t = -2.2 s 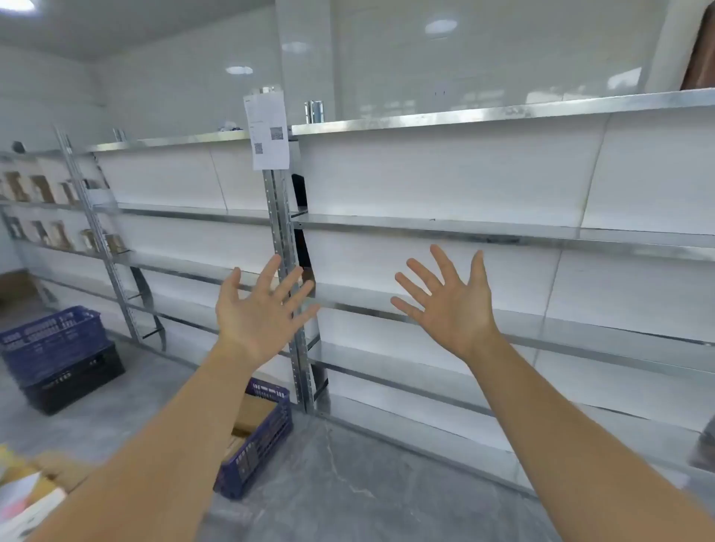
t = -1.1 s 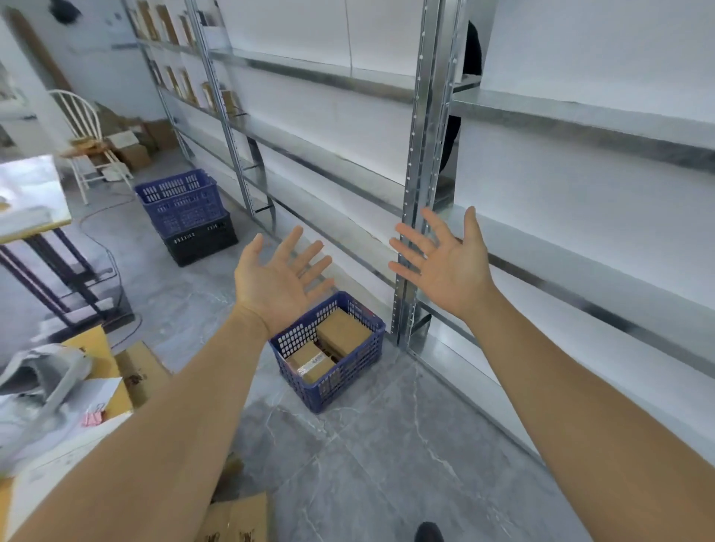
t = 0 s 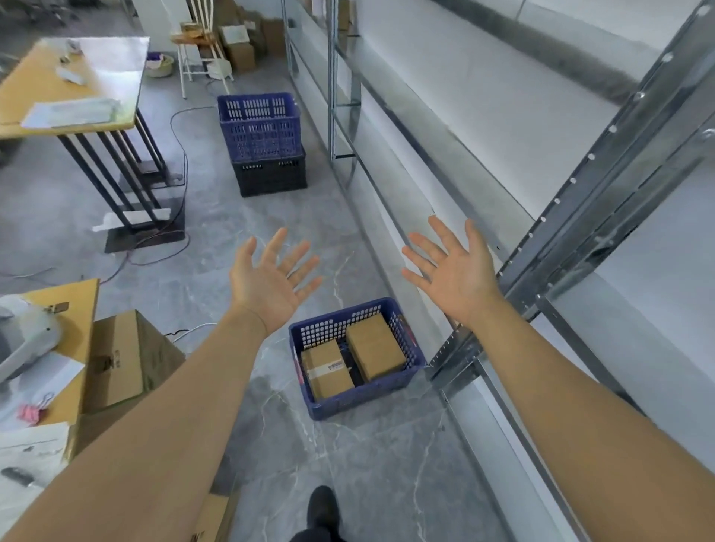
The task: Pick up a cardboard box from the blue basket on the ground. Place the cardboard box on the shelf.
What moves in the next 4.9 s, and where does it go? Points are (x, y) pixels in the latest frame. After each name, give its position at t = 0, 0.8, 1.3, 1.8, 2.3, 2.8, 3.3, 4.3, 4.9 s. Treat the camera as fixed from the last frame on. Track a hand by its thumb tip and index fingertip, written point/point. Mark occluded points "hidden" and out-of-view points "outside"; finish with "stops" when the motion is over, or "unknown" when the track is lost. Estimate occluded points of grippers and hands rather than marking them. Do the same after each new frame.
cardboard box with white tape and 济南 note: (327, 371) (327, 371) (327, 371) (327, 371) (326, 368) (330, 363) (335, 331) (342, 321) (338, 325)
left hand: (256, 238)/(288, 231) (282, 261)/(295, 263) (294, 311)/(302, 317) (309, 347)/(315, 350) (309, 357)/(306, 368) (309, 353)/(312, 366) (317, 320)/(318, 323) (305, 322)/(319, 320) (295, 320)/(300, 319)
right hand: (464, 218)/(429, 219) (389, 230)/(373, 241) (361, 287)/(352, 294) (348, 326)/(343, 332) (346, 344)/(344, 350) (347, 339)/(344, 344) (355, 314)/(349, 311) (364, 294)/(353, 301) (374, 302)/(358, 308)

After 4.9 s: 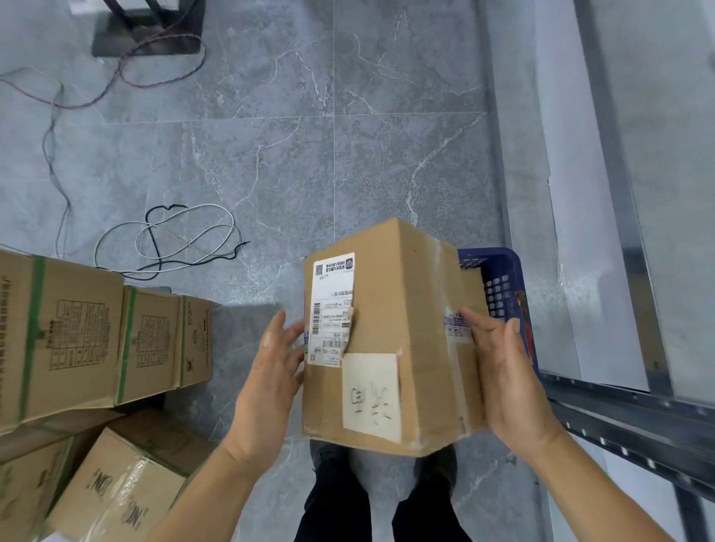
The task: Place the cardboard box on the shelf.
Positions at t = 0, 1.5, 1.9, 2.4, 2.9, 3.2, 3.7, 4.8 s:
cardboard box with white tape and 济南 note: (391, 339) (423, 337) (501, 349) hidden hidden hidden hidden hidden
left hand: (279, 324)/(301, 307) (175, 289)/(257, 277) (191, 300)/(310, 268) unknown
right hand: (506, 323)/(454, 313) (638, 299)/(525, 277) outside/(606, 296) unknown

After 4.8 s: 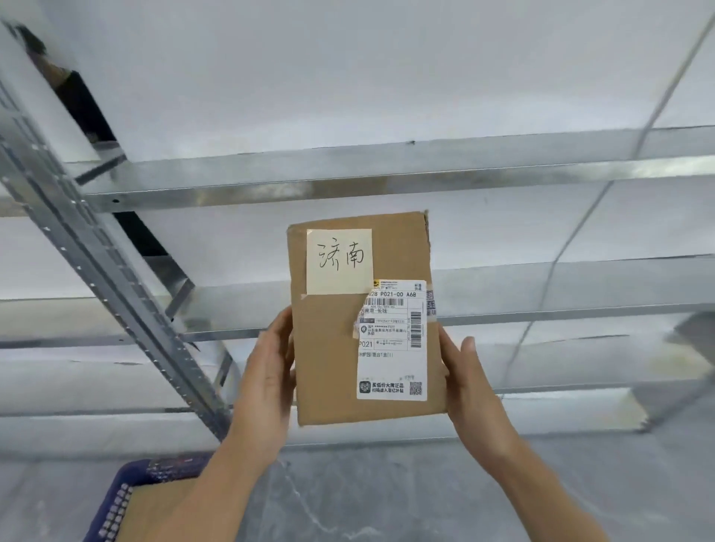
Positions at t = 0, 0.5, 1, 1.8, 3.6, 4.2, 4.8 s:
cardboard box with white tape and 济南 note: (366, 318) outside outside outside outside outside outside
left hand: (304, 328)/(321, 312) (676, 333)/(643, 305) outside outside outside outside outside
right hand: (458, 335)/(420, 314) outside outside outside outside outside outside

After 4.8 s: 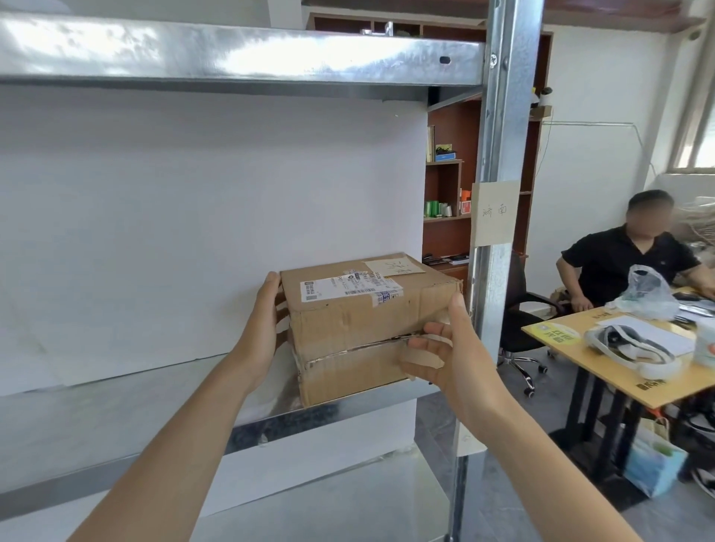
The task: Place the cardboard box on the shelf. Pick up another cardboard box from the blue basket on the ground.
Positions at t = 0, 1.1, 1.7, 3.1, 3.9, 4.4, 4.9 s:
cardboard box with white tape and 济南 note: (369, 326) (286, 379) hidden hidden hidden hidden hidden
left hand: (273, 273)/(309, 275) outside unknown
right hand: (453, 293)/(421, 315) (138, 379)/(79, 352) unknown

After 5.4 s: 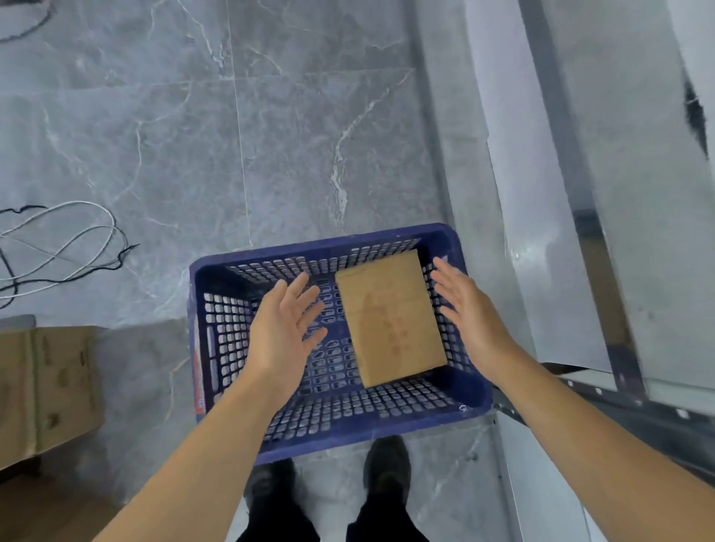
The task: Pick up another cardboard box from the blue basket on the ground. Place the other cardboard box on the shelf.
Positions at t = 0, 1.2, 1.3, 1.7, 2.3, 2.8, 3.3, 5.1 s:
left hand: (285, 280)/(306, 272) (331, 307)/(349, 308) (327, 306)/(354, 306) (285, 313)/(329, 308) unknown
right hand: (451, 268)/(437, 255) (428, 285)/(422, 297) (427, 283)/(418, 295) (469, 270)/(452, 254) unknown

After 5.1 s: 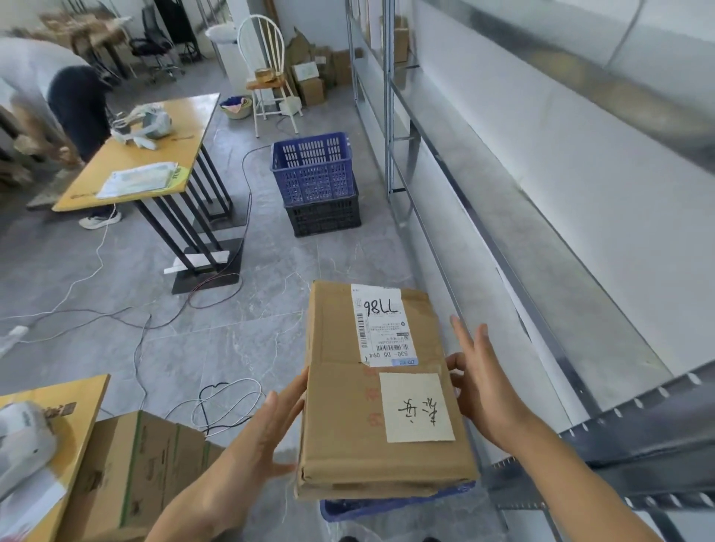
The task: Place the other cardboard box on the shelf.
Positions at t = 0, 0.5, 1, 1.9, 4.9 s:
cardboard box with red print and 泰安 note: (382, 388) (356, 430) (326, 479) (337, 494) hidden

